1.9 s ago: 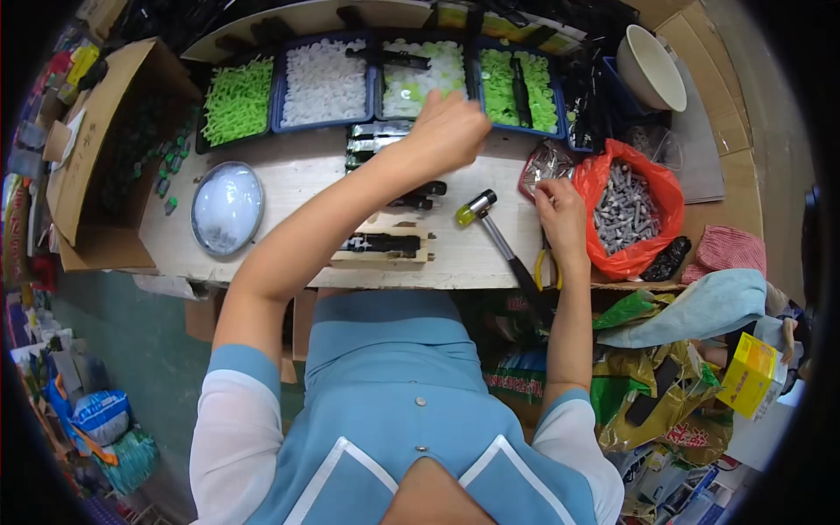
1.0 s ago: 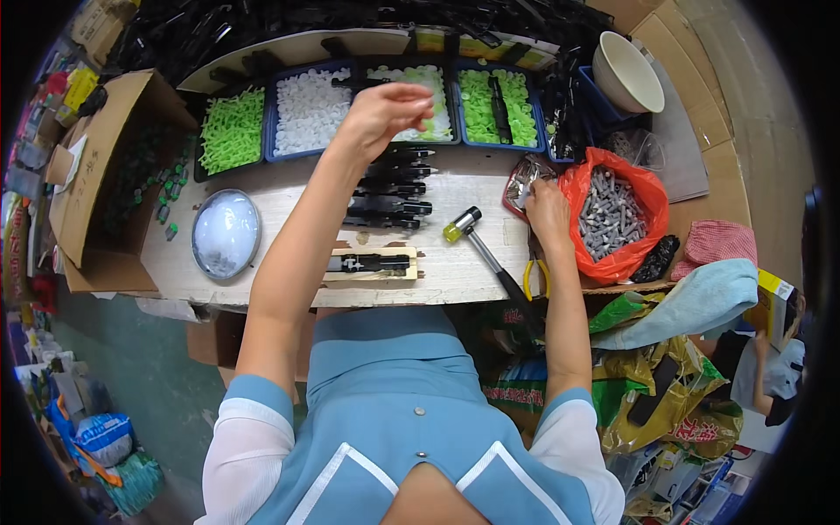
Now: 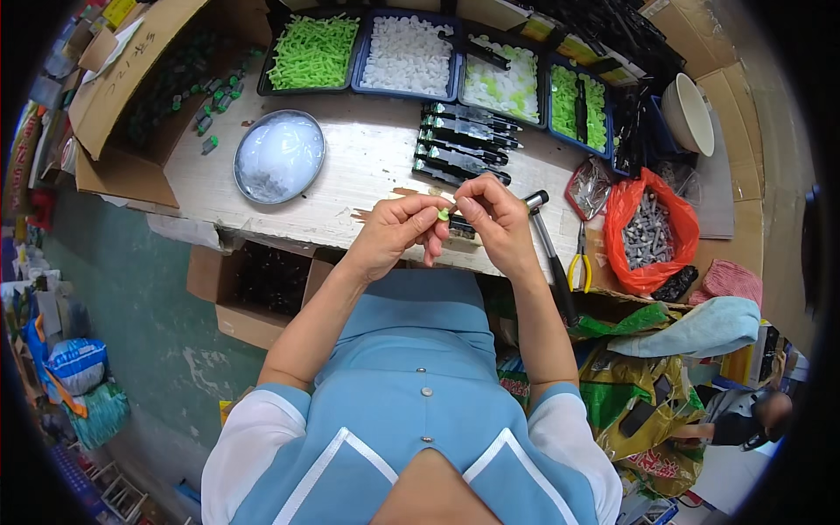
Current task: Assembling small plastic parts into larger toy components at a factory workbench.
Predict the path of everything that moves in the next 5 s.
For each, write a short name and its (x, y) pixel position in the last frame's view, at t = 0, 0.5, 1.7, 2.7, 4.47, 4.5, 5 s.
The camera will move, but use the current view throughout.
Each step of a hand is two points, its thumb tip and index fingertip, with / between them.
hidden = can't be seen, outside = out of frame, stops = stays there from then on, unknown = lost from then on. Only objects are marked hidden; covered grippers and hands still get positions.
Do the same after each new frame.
thin green plastic lever: hidden hidden hidden hidden (301, 58) (297, 60) (260, 182)
left hand: (432, 210)/(452, 205) (433, 218)/(449, 210) (417, 209)/(421, 198) (429, 222)/(430, 214) (297, 45)/(296, 41) (292, 48)/(291, 43) (255, 183)/(254, 175)
right hand: (461, 200)/(459, 200) (452, 206)/(453, 205) (454, 216)/(456, 214) (487, 208)/(489, 204) (630, 198)/(633, 192) (632, 200)/(635, 192) (636, 201)/(643, 204)

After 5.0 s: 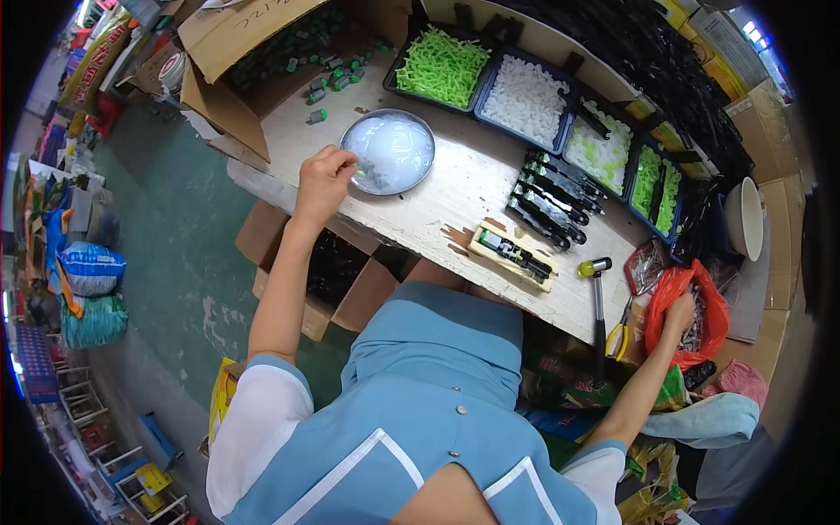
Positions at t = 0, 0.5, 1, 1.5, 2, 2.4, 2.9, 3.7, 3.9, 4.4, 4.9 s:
thin green plastic lever: (360, 169) (368, 168) (395, 177) (497, 230) (506, 239) (518, 253) (518, 258) (522, 257) (519, 257) (518, 258) hidden
grey plastic piece: hidden (693, 283) (575, 252) (525, 242) (520, 251) (540, 266) (531, 276) (539, 269) (536, 268) stops
left hand: (355, 169)/(356, 161) (361, 168)/(362, 161) (387, 181)/(392, 172) (487, 233)/(492, 224) (495, 249)/(504, 242) (506, 256)/(516, 235) (521, 243)/(526, 248) (507, 260)/(515, 243) (507, 260)/(515, 242) (507, 260)/(512, 251) (506, 259)/(509, 258)
right hand: (680, 288)/(685, 292) (686, 285)/(693, 278) (583, 261)/(590, 247) (530, 254)/(538, 243) (528, 262)/(532, 252) (552, 270)/(547, 267) (543, 280)/(546, 272) (551, 272)/(548, 272) (545, 272)/(544, 271) (542, 271)/(543, 270) (540, 270)/(548, 275)

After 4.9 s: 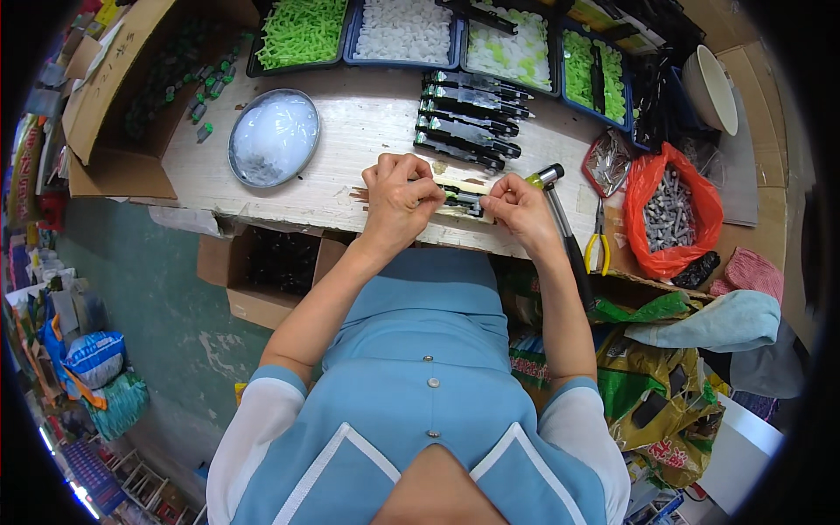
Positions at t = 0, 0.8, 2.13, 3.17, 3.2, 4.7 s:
small mallet with yellow and black head: (564, 230) (564, 230) hidden (551, 218) (547, 219) (478, 218)
black plastic toy cover: (597, 79) (597, 79) (456, 195) stops
left hand: (436, 202)/(438, 200) (436, 204)/(436, 201) (412, 206)/(427, 187) (396, 200)/(444, 197) (395, 200)/(445, 197) (404, 193)/(436, 150)
right hand: (482, 202)/(493, 204) (527, 131)/(538, 133) (525, 190)/(530, 169) (548, 218)/(551, 207) (543, 220)/(545, 209) (468, 210)/(477, 205)

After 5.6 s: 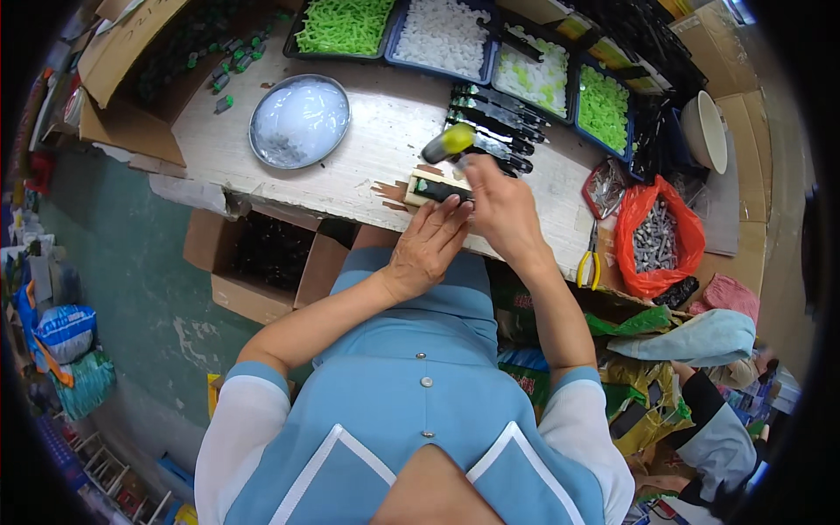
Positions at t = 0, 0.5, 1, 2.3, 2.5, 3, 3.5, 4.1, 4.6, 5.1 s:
small mallet with yellow and black head: (479, 180) (570, 226) (564, 247) stops
black plastic toy chassis: (446, 194) (467, 205) (500, 126) hidden hidden hidden hidden hidden hidden hidden
black plastic toy cover: (446, 190) (471, 202) (504, 122) hidden hidden hidden hidden hidden hidden hidden
black plastic toy chassis: (512, 39) (512, 39) (512, 39) (475, 199) (467, 199) stops
small motor with green cap: hidden hidden hidden (210, 140) (216, 158) (435, 190) (415, 180) (404, 173) (419, 185) (427, 186)
left hand: (450, 247)/(463, 225) (442, 202)/(462, 191) (486, 142)/(496, 138) (218, 130)/(215, 131) (213, 142)/(212, 141) (427, 181)/(423, 172) (401, 168)/(400, 164) (388, 156)/(386, 154) (405, 171)/(402, 170) (417, 175)/(411, 175)
right hand: (468, 175)/(476, 176) (567, 217)/(570, 207) (553, 127)/(555, 116) (475, 206)/(482, 194) (432, 212)/(432, 190) (481, 205)/(481, 190) (555, 228)/(555, 222) (593, 265)/(592, 257) (568, 258)/(569, 252) (584, 242)/(582, 235)

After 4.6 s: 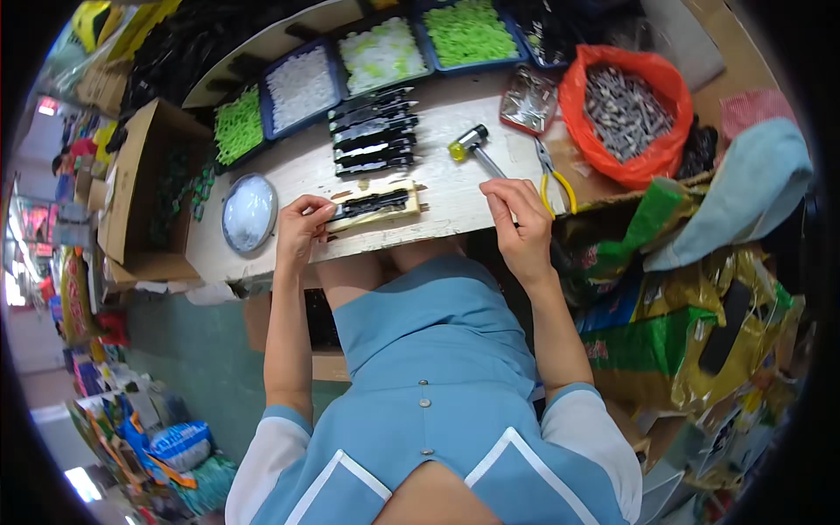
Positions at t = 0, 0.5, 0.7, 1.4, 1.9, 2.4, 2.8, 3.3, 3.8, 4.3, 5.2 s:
small white plastic gear: hidden hidden hidden hidden hidden (340, 174) (351, 213) (346, 212) (348, 209) hidden hidden
thin metal pin: hidden hidden hidden hidden hidden (397, 164) (341, 198) (348, 197) hidden hidden hidden
left hand: (333, 205)/(331, 206) (341, 203)/(339, 206) (342, 190)/(337, 189) (301, 97)/(305, 94) (294, 94)/(298, 87) (333, 178)/(340, 169) (347, 214)/(350, 190) (344, 215)/(347, 195) (348, 214)/(353, 201) (356, 211)/(351, 195) (381, 77)/(386, 71)
right hand: (495, 196)/(492, 190) (517, 169)/(512, 163) (541, 141)/(540, 135) (548, 113)/(548, 112) (546, 107)/(542, 99) (407, 154)/(404, 148) (353, 198)/(352, 196) (355, 203)/(352, 196) (356, 209)/(353, 205) (372, 203)/(367, 200) (432, 160)/(430, 153)

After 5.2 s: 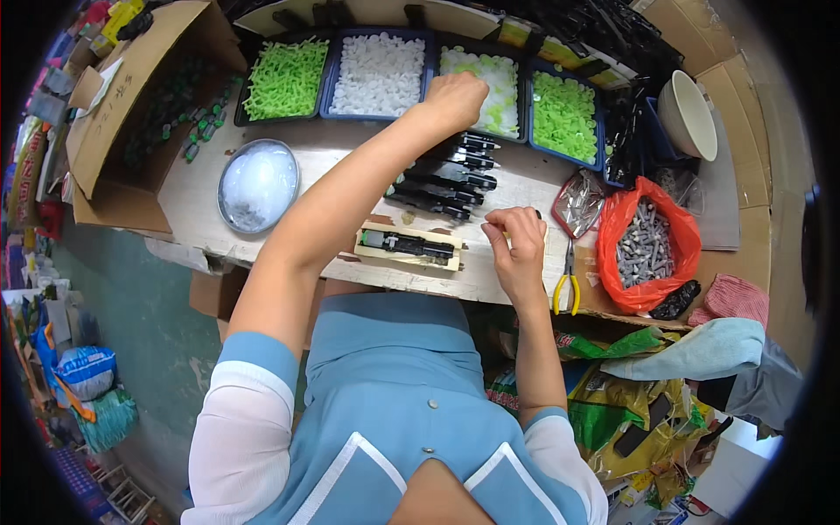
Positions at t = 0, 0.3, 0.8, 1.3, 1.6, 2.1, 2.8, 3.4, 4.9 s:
white plastic gear: hidden hidden (442, 164) (403, 256) (408, 257) hidden hidden hidden hidden
thin metal pin: hidden hidden (471, 227) (409, 249) hidden hidden hidden hidden hidden
left hand: (465, 108)/(471, 104) (460, 97)/(466, 97) (442, 168)/(448, 151) (399, 256)/(402, 249) (398, 257)/(402, 252) (396, 240)/(401, 233) (401, 245)/(405, 230) (541, 143)/(543, 142) (401, 248)/(411, 239)
right hand: (489, 227)/(491, 221) (490, 230)/(493, 226) (481, 224)/(480, 219) (421, 235)/(418, 237) (407, 242)/(407, 246) (415, 245)/(415, 241) (455, 241)/(451, 234) (569, 211)/(575, 208) (436, 236)/(434, 230)

